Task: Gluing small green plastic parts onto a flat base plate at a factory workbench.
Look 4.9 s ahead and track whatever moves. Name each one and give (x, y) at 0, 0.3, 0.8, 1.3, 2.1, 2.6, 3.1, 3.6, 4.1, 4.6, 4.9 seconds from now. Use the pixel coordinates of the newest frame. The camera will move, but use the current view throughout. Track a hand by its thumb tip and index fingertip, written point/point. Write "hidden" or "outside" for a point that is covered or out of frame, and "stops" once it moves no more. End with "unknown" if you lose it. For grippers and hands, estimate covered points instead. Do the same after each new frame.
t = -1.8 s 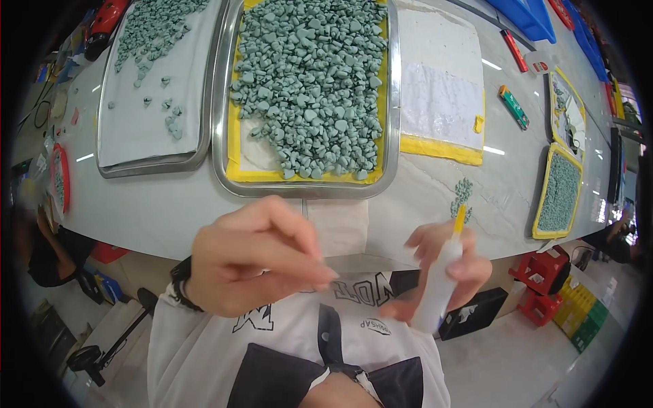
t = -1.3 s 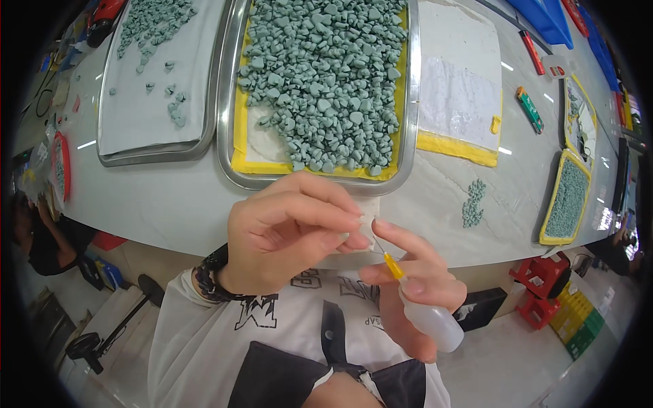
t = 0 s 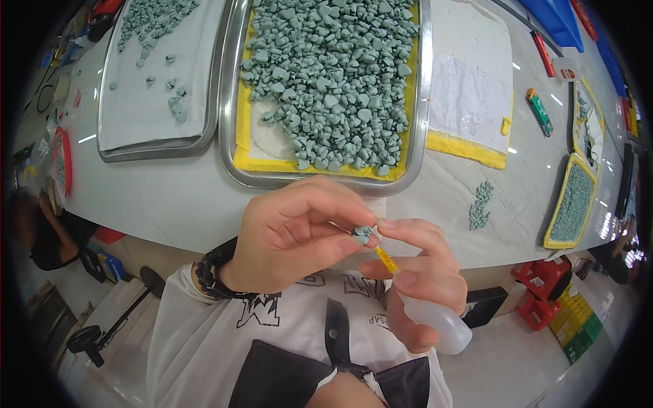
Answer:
glue bottle with yellow nozzle: (433, 317) (436, 316) (436, 311) (425, 195) (429, 187) stops
green plastic base piece: (361, 235) (361, 233) (358, 232) (344, 235) (350, 242) (355, 254) (363, 261) (366, 267) (372, 264) (379, 262) (381, 259)
left hand: (343, 247)/(364, 218) (342, 249)/(363, 219) (342, 247)/(363, 216) (331, 248)/(339, 217) (338, 251)/(348, 221) (344, 260)/(358, 234) (350, 266)/(364, 244) (352, 268)/(370, 253) (357, 273)/(371, 266) (350, 278)/(360, 270) (348, 271)/(360, 262)
right hand: (432, 356)/(407, 279) (441, 353)/(411, 280) (441, 351)/(412, 273) (443, 198)/(441, 185) (484, 235)/(491, 230) (484, 235)/(492, 232) (470, 269)/(478, 270) (374, 270)/(381, 260) (373, 276)/(382, 262) (365, 277)/(381, 270) (372, 270)/(385, 263)

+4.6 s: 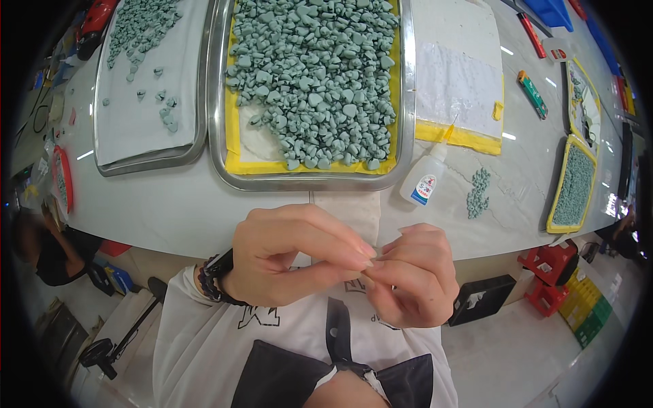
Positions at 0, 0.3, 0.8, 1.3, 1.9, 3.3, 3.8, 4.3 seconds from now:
green plastic base piece: (374, 255) (377, 252) (315, 249) (180, 180) hidden hidden hidden hidden
left hand: (346, 273)/(354, 264) (344, 266)/(355, 256) (302, 249)/(304, 243) (170, 179)/(170, 159) (370, 344)/(378, 304) (333, 297)/(324, 286) (331, 289)/(322, 271) (322, 287)/(306, 264)
right hand: (363, 271)/(376, 263) (369, 264)/(381, 256) (473, 275)/(476, 284) (501, 298)/(487, 322) (360, 332)/(373, 344) (350, 368)/(332, 291) (354, 351)/(339, 275) (352, 367)/(327, 280)

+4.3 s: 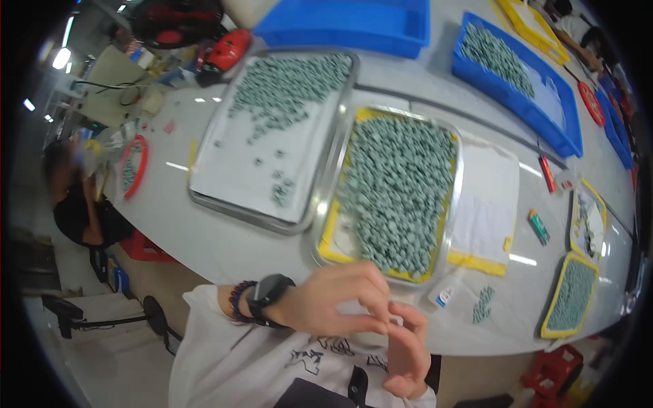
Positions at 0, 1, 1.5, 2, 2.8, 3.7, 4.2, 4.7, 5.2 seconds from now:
glue bottle with yellow nozzle: (445, 291) (445, 291) (445, 291) (445, 291) (445, 291) (463, 358) (440, 371) (433, 370) (429, 353)
small beige floral cloth: (404, 297) (404, 297) (404, 297) (404, 297) (404, 297) (427, 325) (425, 322) (442, 296) (442, 296)
green plastic base piece: hidden hidden hidden hidden (350, 227) (386, 291) (388, 296) (391, 306) (391, 308)
left hand: (381, 332)/(381, 314) (414, 284)/(419, 263) (435, 298)/(433, 288) (432, 285)/(426, 280) (345, 231)/(354, 223) (375, 289)/(387, 286) (377, 298)/(389, 287) (381, 314)/(394, 299) (380, 318)/(394, 299)
right hand: (381, 391)/(382, 331) (362, 383)/(397, 340) (342, 335)/(343, 322) (334, 341)/(345, 329) (425, 315)/(458, 284) (435, 356)/(472, 345) (414, 359)/(453, 357) (417, 390)/(439, 358) (441, 370)/(410, 328)

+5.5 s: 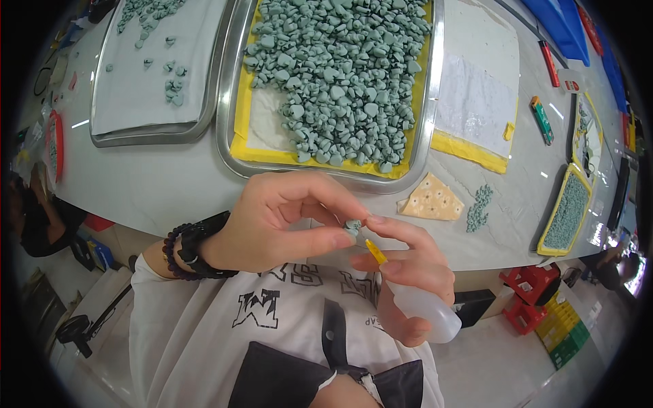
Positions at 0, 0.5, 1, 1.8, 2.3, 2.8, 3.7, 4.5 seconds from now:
glue bottle with yellow nozzle: (421, 308) (420, 309) (422, 309) (436, 246) (442, 205) stops
green plastic base piece: (353, 226) (353, 226) (351, 226) (347, 225) (339, 221) (340, 231) stops
right hand: (432, 340)/(390, 263) (426, 337)/(388, 267) (429, 332)/(395, 267) (424, 216)/(442, 200) (442, 373)/(451, 398) (493, 243)/(501, 238) (487, 230)/(492, 227) (492, 230)/(496, 228)

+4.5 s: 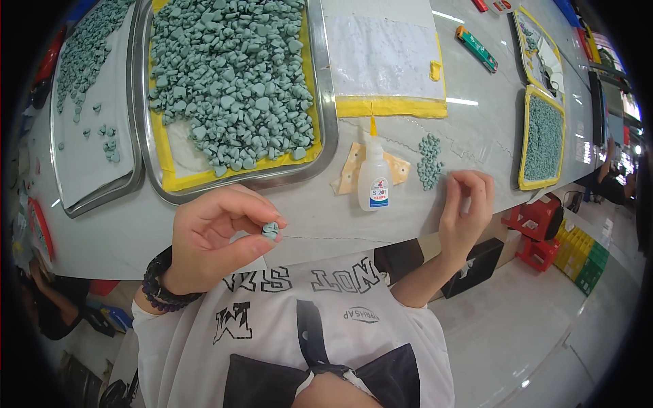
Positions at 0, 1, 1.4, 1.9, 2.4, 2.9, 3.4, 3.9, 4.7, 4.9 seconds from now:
green plastic base piece: (270, 231) (292, 249) (288, 233) stops
tiny green plastic part: (449, 175) (307, 231) (296, 243) hidden hidden hidden hidden hidden hidden hidden
left hand: (263, 243)/(266, 216) (286, 260)/(306, 222) (278, 247)/(289, 218) (274, 244)/(285, 228) (271, 241)/(283, 227) (270, 240)/(280, 232) unknown
right hand: (455, 180)/(458, 177) (312, 237)/(319, 229) (302, 242)/(304, 231) (301, 236)/(305, 225) (301, 239)/(300, 227) stops

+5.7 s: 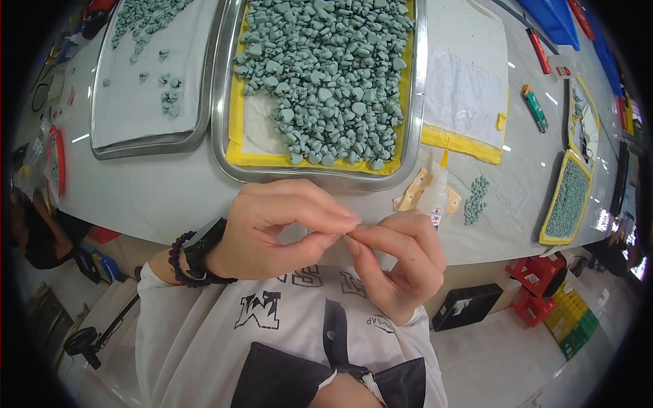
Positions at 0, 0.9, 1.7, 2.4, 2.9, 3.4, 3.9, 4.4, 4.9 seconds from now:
glue bottle with yellow nozzle: (436, 197) (436, 197) (428, 200) (425, 309) (411, 304) (405, 304) (405, 304) (405, 299) (412, 205)
green plastic base piece: hidden hidden hidden (338, 223) (336, 209) (339, 220) (340, 221) (335, 216) (330, 212)
left hand: (323, 234)/(347, 228) (318, 235)/(340, 227) (264, 145)/(285, 126) (318, 232)/(341, 209) (319, 217)/(340, 189) (325, 231)/(343, 207) (325, 231)/(343, 208) unknown
right hand: (353, 239)/(364, 227) (364, 248)/(372, 238) (406, 236)/(434, 187) (370, 351)/(431, 288) (410, 353)/(399, 265) (412, 336)/(371, 258) (406, 330)/(372, 254) (405, 323)/(375, 250) (440, 207)/(442, 194)

